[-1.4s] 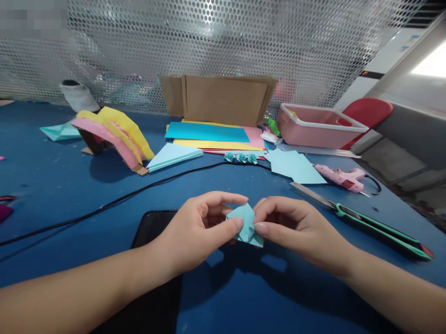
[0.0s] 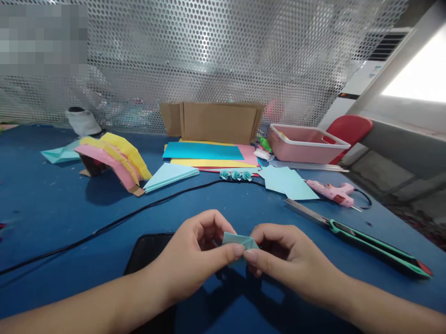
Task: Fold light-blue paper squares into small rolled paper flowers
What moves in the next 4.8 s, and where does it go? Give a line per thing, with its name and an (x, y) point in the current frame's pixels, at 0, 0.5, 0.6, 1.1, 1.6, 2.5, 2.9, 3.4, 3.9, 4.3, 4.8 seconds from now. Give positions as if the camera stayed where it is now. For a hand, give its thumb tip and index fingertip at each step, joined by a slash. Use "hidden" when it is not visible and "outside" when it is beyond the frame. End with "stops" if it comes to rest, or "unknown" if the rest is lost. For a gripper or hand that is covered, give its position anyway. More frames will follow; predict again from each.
folded light-blue paper: (241, 243) (239, 245) (243, 249) (236, 245) (234, 249) (240, 245) (243, 249) (245, 235) (240, 232) (240, 235) (238, 243)
left hand: (250, 247)/(229, 242) (247, 246)/(235, 233) (247, 255)/(240, 239) (245, 255)/(236, 238) (252, 265)/(236, 241) (249, 254)/(233, 237) (247, 254)/(241, 261) (245, 234)/(241, 235) (238, 231)/(236, 227) (242, 236)/(234, 245) (250, 252)/(247, 250)
right hand: (240, 262)/(254, 265) (243, 256)/(251, 257) (244, 249)/(255, 253) (248, 248)/(251, 254) (255, 256)/(236, 258) (249, 246)/(247, 249) (253, 254)/(252, 263) (266, 241)/(251, 248) (250, 247)/(251, 251) (247, 246)/(253, 253) (247, 256)/(253, 236)

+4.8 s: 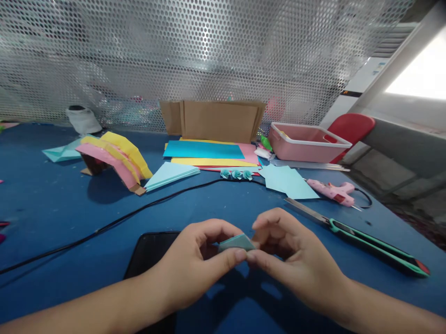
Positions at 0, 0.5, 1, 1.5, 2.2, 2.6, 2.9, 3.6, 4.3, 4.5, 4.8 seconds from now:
folded light-blue paper: (238, 243) (238, 256) (243, 238) (244, 249) (240, 244) (240, 247) (238, 244) (243, 266) (242, 265) (244, 268) (237, 256)
left hand: (250, 252)/(247, 250) (246, 257)/(242, 238) (244, 237)/(228, 233) (250, 254)/(237, 243) (246, 248)/(233, 228) (248, 254)/(234, 231) (247, 250)/(232, 229) (252, 275)/(234, 247) (252, 256)/(237, 234) (252, 255)/(238, 232) (246, 258)/(242, 243)
right hand: (247, 255)/(253, 236) (249, 253)/(248, 240) (245, 248)/(251, 255) (260, 253)/(250, 255) (256, 243)/(248, 242) (248, 249)/(253, 256) (250, 245)/(252, 256) (250, 258)/(249, 267) (257, 262)/(238, 258) (267, 264)/(240, 263) (254, 256)/(253, 267)

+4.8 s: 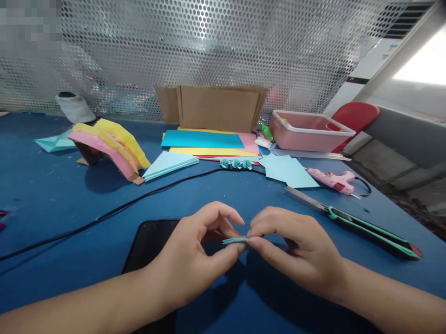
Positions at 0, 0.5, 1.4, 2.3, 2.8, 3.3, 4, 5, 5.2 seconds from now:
folded light-blue paper: (236, 240) (236, 227) (239, 229) (243, 231) (245, 233) (245, 234) (253, 231) (244, 235) (243, 236)
left hand: (245, 242)/(241, 227) (249, 235)/(242, 238) (247, 231)/(240, 225) (253, 235)/(251, 222) (253, 237)/(252, 222) (250, 235)/(254, 224) (249, 242)/(254, 234) (238, 247)/(245, 224) (239, 246)/(249, 234)
right hand: (254, 240)/(252, 250) (255, 239)/(254, 247) (253, 237)/(251, 248) (256, 239)/(253, 253) (256, 241)/(253, 253) (256, 243)/(261, 257) (261, 240)/(262, 254) (259, 250)/(249, 257) (258, 249)/(249, 251)

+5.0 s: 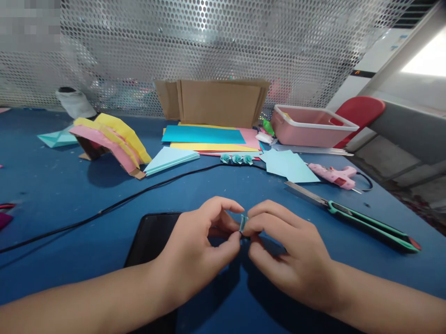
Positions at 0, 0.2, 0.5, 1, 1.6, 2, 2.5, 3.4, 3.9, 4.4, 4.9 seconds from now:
folded light-blue paper: (242, 225) (242, 226) (241, 224) (243, 222) (243, 222) (243, 221) (244, 238) (246, 206) (244, 217) (244, 216) (246, 224)
left hand: (236, 236)/(243, 215) (237, 235)/(247, 224) (235, 233)/(249, 227) (237, 224)/(247, 216) (240, 227)/(245, 217) (247, 231)/(244, 213) (252, 238)/(246, 222) (243, 222)/(234, 221) (236, 224)/(237, 216) (244, 225)/(242, 212) (249, 228)/(241, 221)
right hand: (257, 238)/(247, 244) (256, 238)/(247, 240) (258, 232)/(249, 238) (261, 228)/(248, 231) (253, 224)/(250, 231) (253, 222)/(248, 229) (255, 230)/(259, 235) (259, 211)/(256, 196) (260, 225)/(250, 230) (252, 221)/(249, 221) (252, 228)/(256, 221)

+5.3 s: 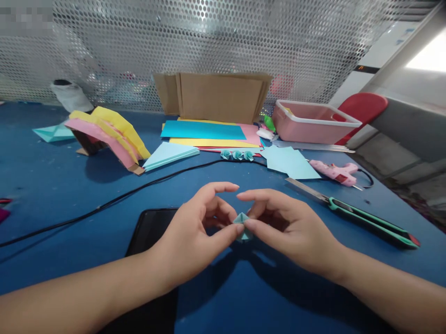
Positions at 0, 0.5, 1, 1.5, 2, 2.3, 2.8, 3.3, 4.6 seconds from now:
folded light-blue paper: (242, 225) (243, 209) (242, 210) (240, 213) (245, 219) (245, 217) (246, 218) stops
left hand: (246, 225)/(239, 193) (248, 216)/(237, 195) (246, 214)/(245, 213) (245, 212)/(244, 212) (252, 219)/(246, 210) (249, 222)/(249, 213) (248, 221)/(250, 218) (247, 223)/(244, 219) (243, 228)/(246, 223)
right hand: (250, 223)/(238, 204) (250, 221)/(248, 210) (246, 214)/(247, 216) (248, 214)/(243, 217) (253, 209)/(251, 211) (250, 224)/(250, 225) (250, 218)/(247, 226) (251, 218)/(248, 227) (249, 225)/(258, 235)

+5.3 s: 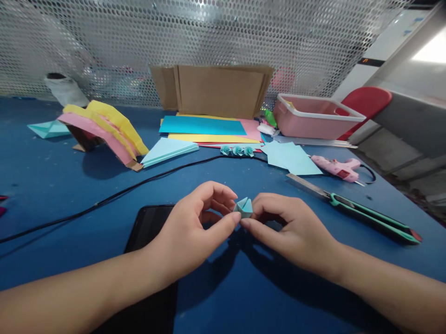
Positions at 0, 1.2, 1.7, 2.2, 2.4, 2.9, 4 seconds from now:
folded light-blue paper: (243, 208) (243, 223) (247, 220) (245, 218) (245, 218) (247, 219) (239, 224)
left hand: (240, 214)/(236, 204) (236, 217)/(242, 216) (241, 224)/(244, 227) (234, 226)/(242, 228) (252, 235)/(245, 219) (239, 225)/(244, 223) (233, 235)/(224, 240)
right hand: (245, 220)/(261, 234) (252, 223)/(246, 226) (255, 222)/(249, 227) (248, 221)/(248, 226) (251, 219)/(251, 226) (251, 223)/(250, 229) (249, 232)/(247, 235)

